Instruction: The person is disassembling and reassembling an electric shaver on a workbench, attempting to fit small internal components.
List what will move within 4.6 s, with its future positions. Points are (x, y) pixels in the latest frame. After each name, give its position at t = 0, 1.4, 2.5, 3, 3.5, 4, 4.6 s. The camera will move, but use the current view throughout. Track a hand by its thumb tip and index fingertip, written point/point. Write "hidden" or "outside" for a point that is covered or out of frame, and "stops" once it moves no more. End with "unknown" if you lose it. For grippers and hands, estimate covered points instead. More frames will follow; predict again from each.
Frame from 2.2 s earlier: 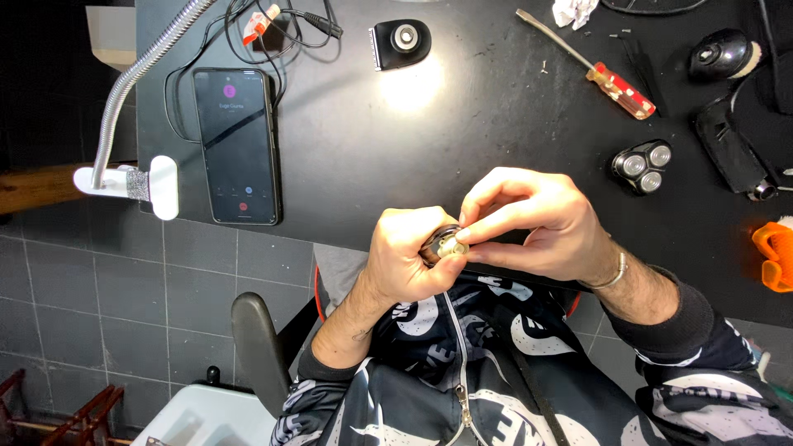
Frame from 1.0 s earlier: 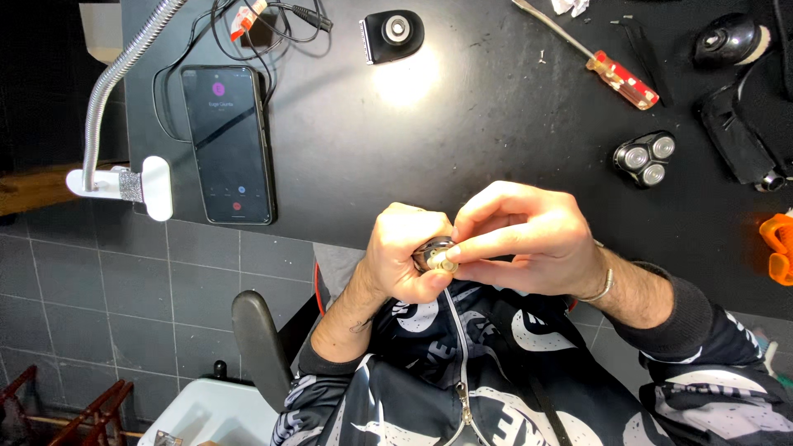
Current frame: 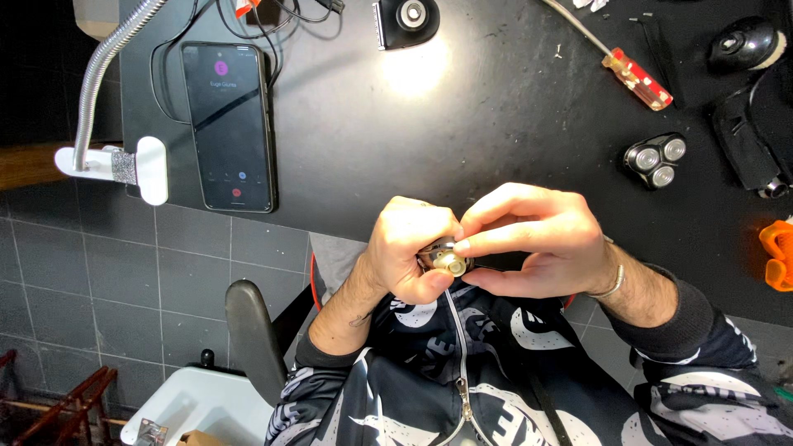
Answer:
black electric shaver body: (444, 258) (404, 208) (391, 226) (404, 215) (402, 212) (405, 217) (398, 223)
left hand: (451, 279)/(457, 249) (396, 205)/(425, 209) (381, 217)/(420, 228) (384, 205)/(423, 205) (387, 200)/(422, 204) (394, 201)/(425, 214) (398, 220)/(423, 235)
right hand: (461, 272)/(460, 255) (475, 170)/(468, 163) (500, 136)/(481, 119) (535, 110)/(547, 77) (565, 89)/(590, 48) (553, 57)/(562, 58) (548, 98)/(555, 105)

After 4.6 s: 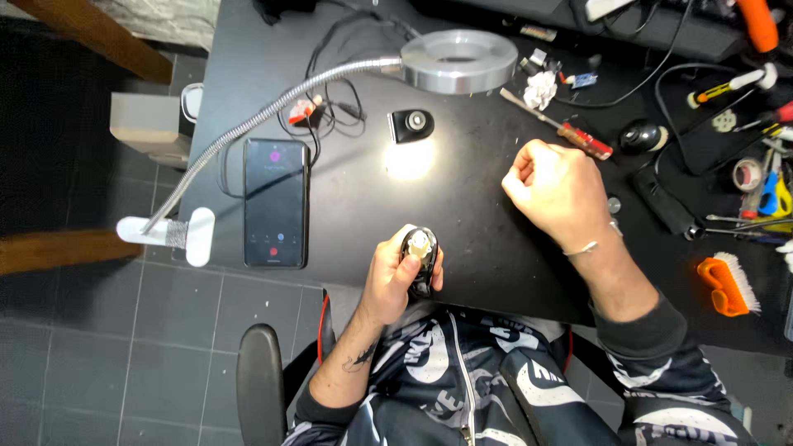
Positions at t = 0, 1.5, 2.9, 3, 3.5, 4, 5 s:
black electric shaver body: (420, 259) (432, 266) (411, 253) (412, 252) (409, 256) (407, 258) (443, 249)
left hand: (422, 253)/(438, 271) (436, 276)/(448, 255) (404, 241)/(433, 271) (406, 236)/(434, 267) (408, 243)/(432, 270) (412, 242)/(428, 275) (444, 256)/(452, 248)
right hand: (516, 173)/(521, 178) (490, 202)/(485, 198) (498, 198)/(494, 195) (495, 201)/(491, 198) (490, 205)/(490, 204) (491, 205)/(488, 204) (473, 243)/(474, 246)

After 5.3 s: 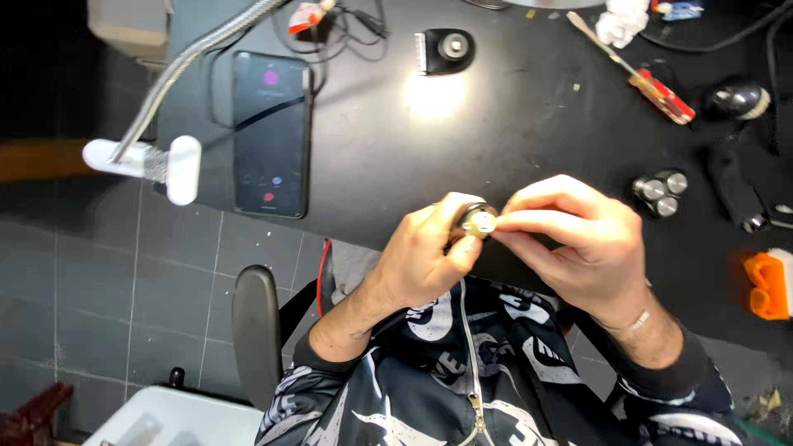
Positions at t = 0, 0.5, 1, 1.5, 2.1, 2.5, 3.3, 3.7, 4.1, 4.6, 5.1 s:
black electric shaver body: (475, 223) (470, 222) (465, 217) (467, 212) (463, 206) (463, 208) (465, 215) (457, 218) (459, 215) (454, 221) (419, 197)
left hand: (477, 238)/(484, 211) (470, 235)/(480, 212) (469, 225)/(483, 207) (474, 224)/(489, 205) (468, 210)/(480, 205) (463, 213)/(480, 201) (470, 212)/(485, 203) (454, 216)/(480, 204) (463, 221)/(474, 214) (461, 232)/(470, 197) (420, 193)/(444, 181)
right hand: (495, 220)/(501, 229) (492, 224)/(493, 225) (500, 212)/(493, 213) (494, 208)/(496, 209) (484, 216)/(482, 205) (484, 208)/(488, 198) (517, 207)/(519, 205) (523, 199)/(521, 195) (507, 208)/(511, 209) (490, 220)/(499, 226) (536, 154)/(528, 175)

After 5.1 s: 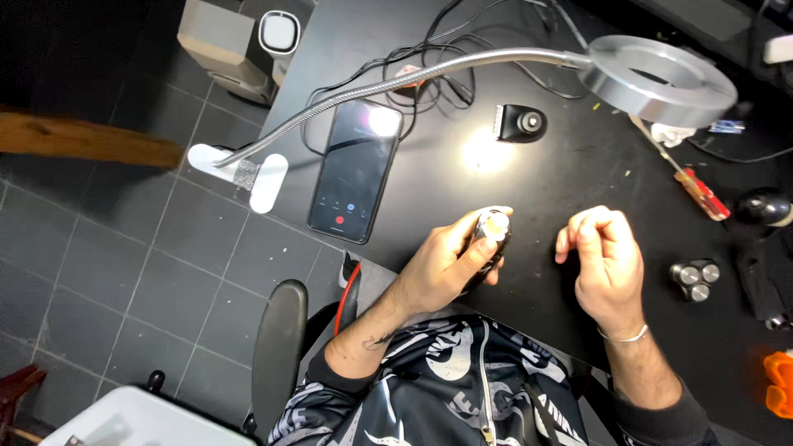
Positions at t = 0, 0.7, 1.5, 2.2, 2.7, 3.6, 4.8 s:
black electric shaver body: (488, 243) (488, 243) (480, 243) (473, 243) (462, 240) (472, 234) (477, 218)
left hand: (493, 240)/(511, 233) (492, 234)/(510, 210) (511, 275)/(508, 207) (499, 257)/(506, 207) (499, 250)/(507, 205) (518, 257)/(496, 190) (525, 256)/(516, 205)
right hand: (589, 223)/(579, 240) (543, 230)/(543, 231) (531, 232)/(533, 232) (540, 229)/(534, 224) (553, 229)/(545, 228) (552, 237)/(548, 231) (564, 265)/(549, 272)

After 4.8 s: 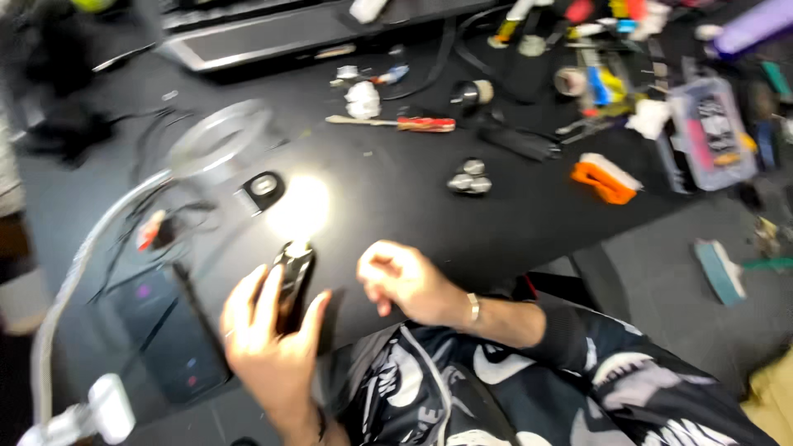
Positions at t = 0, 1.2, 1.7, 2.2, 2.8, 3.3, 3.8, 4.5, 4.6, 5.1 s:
thin precision screwdriver with blue handle: hidden (625, 127) (613, 134) (538, 176) (334, 308) (330, 312) (357, 313) (370, 312) (373, 310) (381, 304)
left hand: (326, 292)/(278, 270) (384, 291)/(386, 291) (391, 289)/(395, 290) (373, 297)/(373, 295) (305, 333)/(304, 331) (295, 338)/(300, 333) (313, 333)/(316, 324) (343, 321)/(336, 319) (343, 320)/(337, 317) (347, 310)/(344, 309)
right hand: (363, 270)/(365, 279) (641, 136)/(629, 129) (616, 136)/(613, 127) (541, 179)/(542, 178) (358, 311)/(332, 304) (357, 311)/(334, 309) (376, 319)/(344, 301) (381, 316)/(352, 316) (384, 312)/(352, 310) (386, 307)/(357, 307)

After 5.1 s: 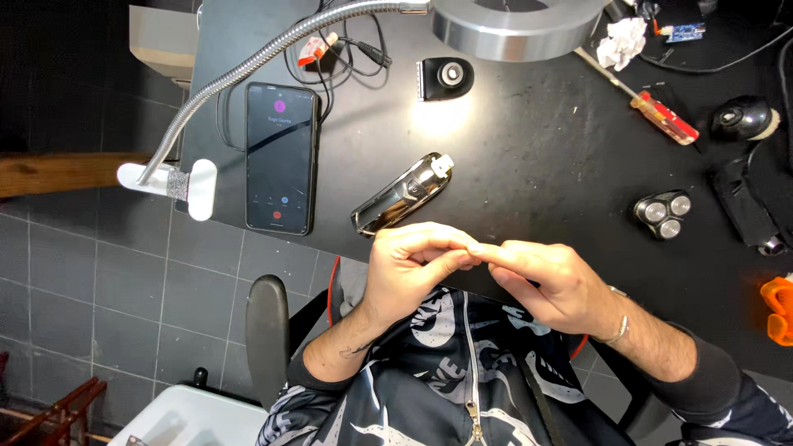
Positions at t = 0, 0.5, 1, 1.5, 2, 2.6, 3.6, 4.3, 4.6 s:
black electric shaver body: (403, 196) (418, 181) (414, 197) (419, 201) (425, 204) (418, 199) stops
thin precision screwdriver with blue handle: (518, 274) (538, 207) (529, 210) (520, 213) (512, 216) (506, 199) (503, 197) (501, 205) (496, 207)
left hand: (472, 253)/(469, 249) (437, 198)/(443, 161) (414, 207)/(438, 183) (417, 214)/(444, 187) (422, 216)/(448, 190) (430, 207)/(444, 187) (437, 210)/(445, 190) stops
right hand: (502, 272)/(476, 253) (513, 205)/(483, 180) (505, 222)/(453, 198) (505, 226)/(452, 203) (516, 222)/(458, 205) (509, 211)/(500, 194) (498, 210)/(502, 190) (498, 219)/(502, 204) (496, 215)/(498, 207)

